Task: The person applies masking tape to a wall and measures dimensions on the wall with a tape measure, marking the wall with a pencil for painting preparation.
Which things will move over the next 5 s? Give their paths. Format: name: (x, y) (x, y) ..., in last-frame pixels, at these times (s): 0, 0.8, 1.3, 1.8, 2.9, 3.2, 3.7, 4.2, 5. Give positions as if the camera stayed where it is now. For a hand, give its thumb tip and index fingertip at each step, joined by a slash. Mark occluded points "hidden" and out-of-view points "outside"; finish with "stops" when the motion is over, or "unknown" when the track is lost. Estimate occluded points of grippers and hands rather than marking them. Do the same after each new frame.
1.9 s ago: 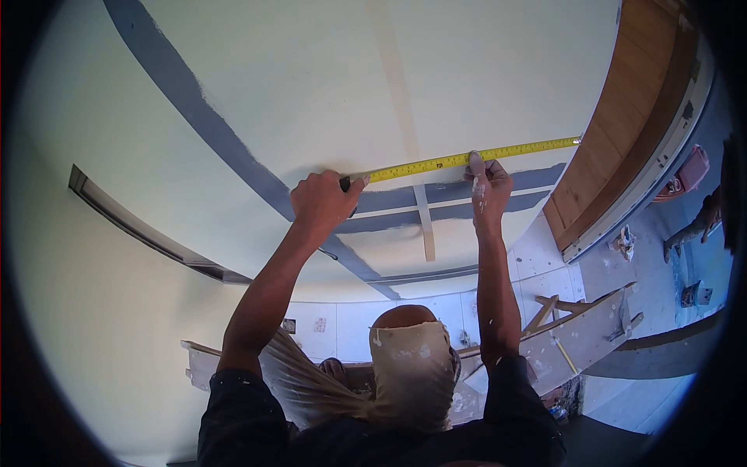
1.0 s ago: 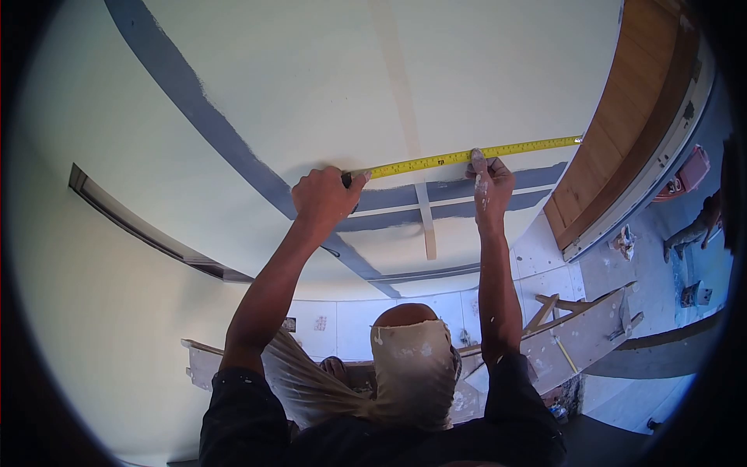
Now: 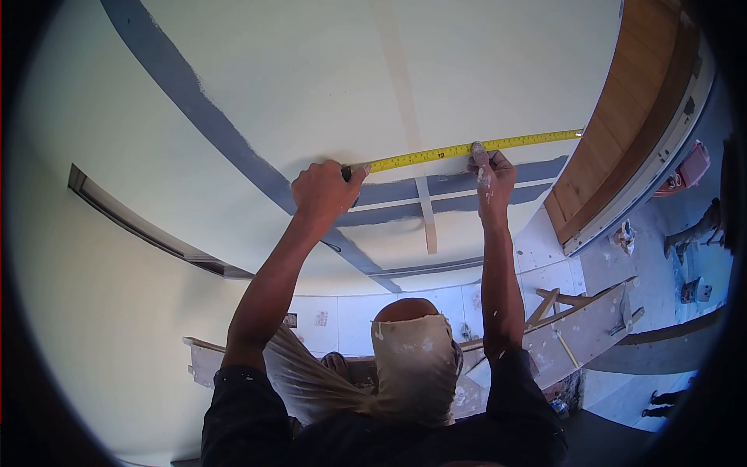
orange and black tape measure with yellow blade: (348, 174) (349, 174) (348, 174) (382, 251) (476, 164) (475, 161) (474, 159) (482, 156) (488, 157)
left hand: (364, 170)/(340, 189) (364, 171)/(341, 191) (364, 172)/(340, 190) (405, 226)/(393, 230) (256, 187)/(265, 187) stops
right hand: (478, 144)/(471, 155) (494, 145)/(484, 157) (497, 142)/(487, 155) (526, 153)/(514, 151) (482, 159)/(487, 150) stops

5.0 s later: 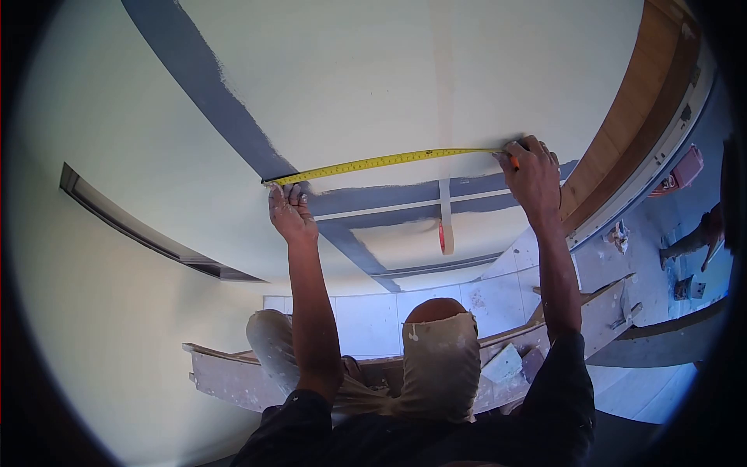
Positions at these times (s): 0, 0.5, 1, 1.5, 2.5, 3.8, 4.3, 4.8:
orange and black tape measure with yellow blade: (514, 161) (512, 191) (459, 234) (351, 282) (183, 28) outside stops
left hand: (270, 184)/(278, 183) (256, 201)/(261, 197) (242, 204)/(268, 186) (328, 266)/(350, 259) outside outside outside outside
right hand: (503, 158)/(510, 150) (501, 193)/(505, 185) (444, 225)/(451, 217) (346, 268)/(347, 232) unknown

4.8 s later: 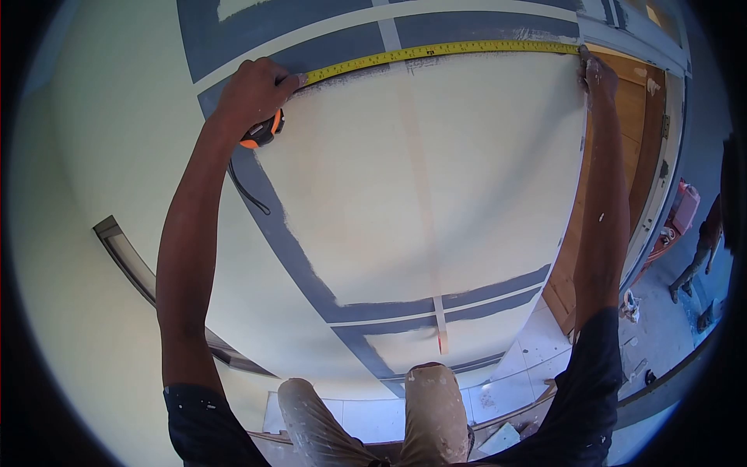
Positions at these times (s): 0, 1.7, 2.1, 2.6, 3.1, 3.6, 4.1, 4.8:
orange and black tape measure with yellow blade: (263, 131) hidden (254, 127) (259, 131) (259, 132) (267, 156) (277, 174) (277, 172)
yellow pencil: hidden hidden (601, 354) (573, 180) (506, 69) (489, 98) (499, 126) (498, 104)
left hand: (299, 78)/(278, 98) (294, 87)/(279, 94) (300, 77)/(274, 96) (300, 79)/(278, 98) (296, 81)/(275, 102) (309, 108)/(288, 128) (312, 125)/(294, 142) (310, 120)/(293, 138)
right hand: (581, 48)/(577, 54) (568, 412)/(575, 407) (581, 361)/(585, 361) (591, 198)/(577, 154) (485, 52)/(485, 29) (476, 87)/(471, 72) (471, 94)/(469, 74) (444, 98)/(438, 91)

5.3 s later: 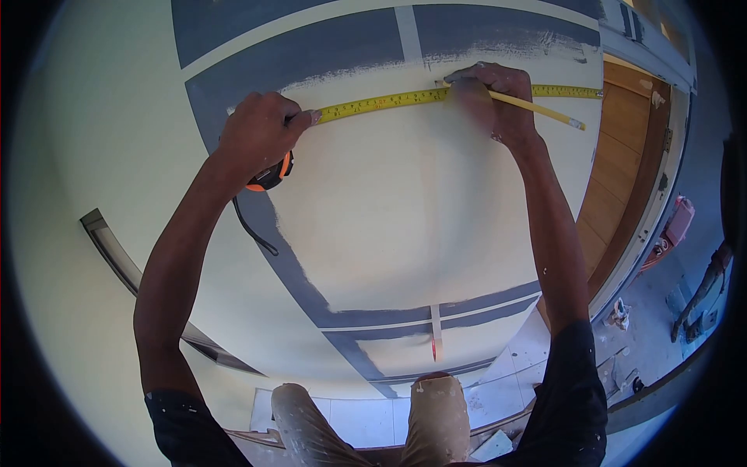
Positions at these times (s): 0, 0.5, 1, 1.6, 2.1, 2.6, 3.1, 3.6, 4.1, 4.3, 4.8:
orange and black tape measure with yellow blade: (271, 174) (271, 172) (271, 171) (270, 170) (270, 170) (269, 171) (269, 170) (216, 219) (134, 258) (129, 261) (130, 245)
yellow pencil: (514, 102) (518, 106) (571, 178) (522, 111) (521, 101) (508, 101) (537, 115) (615, 173) (501, 154) (475, 140) (465, 127)
left hand: (310, 115)/(289, 133) (312, 115)/(290, 134) (312, 116)/(291, 133) (310, 116)/(291, 133) (309, 116)/(288, 134) (310, 116)/(289, 133) (312, 118)/(289, 135) (256, 173)/(241, 187) (158, 220)/(156, 232) (150, 223)/(149, 235) (148, 211)/(151, 217)
right hand: (461, 90)/(457, 83) (467, 94)/(464, 91) (569, 133)/(533, 107) (467, 91)/(459, 82) (462, 81)/(452, 77) (449, 95)/(443, 86) (496, 89)/(473, 84) (625, 150)/(615, 139) (477, 121)/(484, 118) (438, 110)/(452, 103) (423, 100)/(426, 98)

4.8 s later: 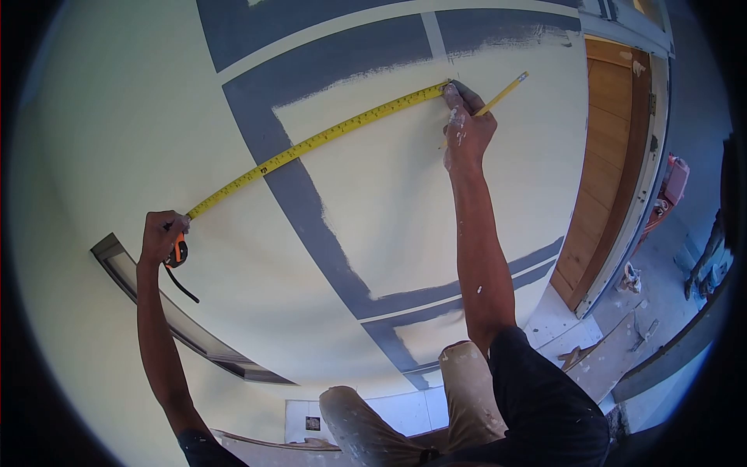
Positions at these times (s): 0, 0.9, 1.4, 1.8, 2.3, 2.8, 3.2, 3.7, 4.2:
orange and black tape measure with yellow blade: (176, 251) (168, 234) (171, 228) (182, 255) (262, 391) (286, 421) (291, 423) (288, 413) (235, 305)
yellow pencil: (486, 109) (482, 103) (486, 101) (515, 127) (531, 119) (513, 104) (513, 101) (527, 106) (513, 124)
left hand: (182, 220)/(185, 227) (189, 189)/(184, 205) (190, 186)/(182, 202) (194, 228)/(189, 235) (244, 373)/(250, 380) (259, 404)/(273, 407) (262, 407)/(277, 410) (261, 397)/(275, 399) (236, 277)/(237, 287)
right hand: (450, 90)/(450, 88) (443, 86)/(448, 83) (446, 88)/(450, 85) (473, 112)/(472, 109) (514, 90)/(497, 82) (476, 82)/(470, 76) (476, 79)/(470, 74) (492, 93)/(479, 91) (497, 106)/(484, 89)

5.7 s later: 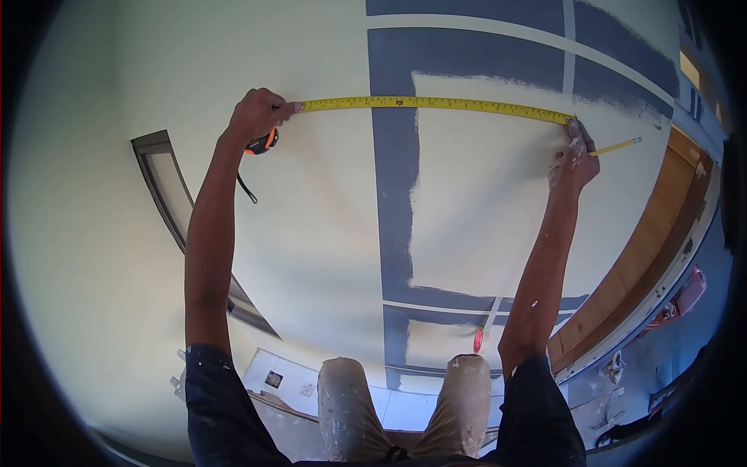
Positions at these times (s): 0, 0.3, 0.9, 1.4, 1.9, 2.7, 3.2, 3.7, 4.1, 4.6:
orange and black tape measure with yellow blade: (263, 141) (261, 140) (266, 139) (266, 138) (266, 139) (250, 196) (248, 240) (243, 250) (242, 254) (243, 208)
yellow pencil: (598, 153) (598, 152) (599, 152) (599, 153) (599, 152) (620, 178) (609, 160) (612, 159) (613, 158) (639, 158)
left hand: (299, 106)/(283, 121) (300, 106)/(281, 121) (298, 105)/(279, 119) (301, 105)/(282, 120) (300, 105)/(278, 120) (256, 162)/(257, 177) (248, 206)/(251, 223) (241, 216)/(245, 232) (240, 218)/(245, 235) (246, 174)/(248, 190)
right hand: (572, 124)/(573, 123) (573, 123)/(573, 124) (572, 124)/(574, 123) (571, 123)/(574, 123) (571, 123)/(572, 123) (622, 146)/(604, 129) (586, 129)/(584, 123) (585, 131)/(582, 128) (584, 130)/(580, 127) (616, 127)/(609, 97)

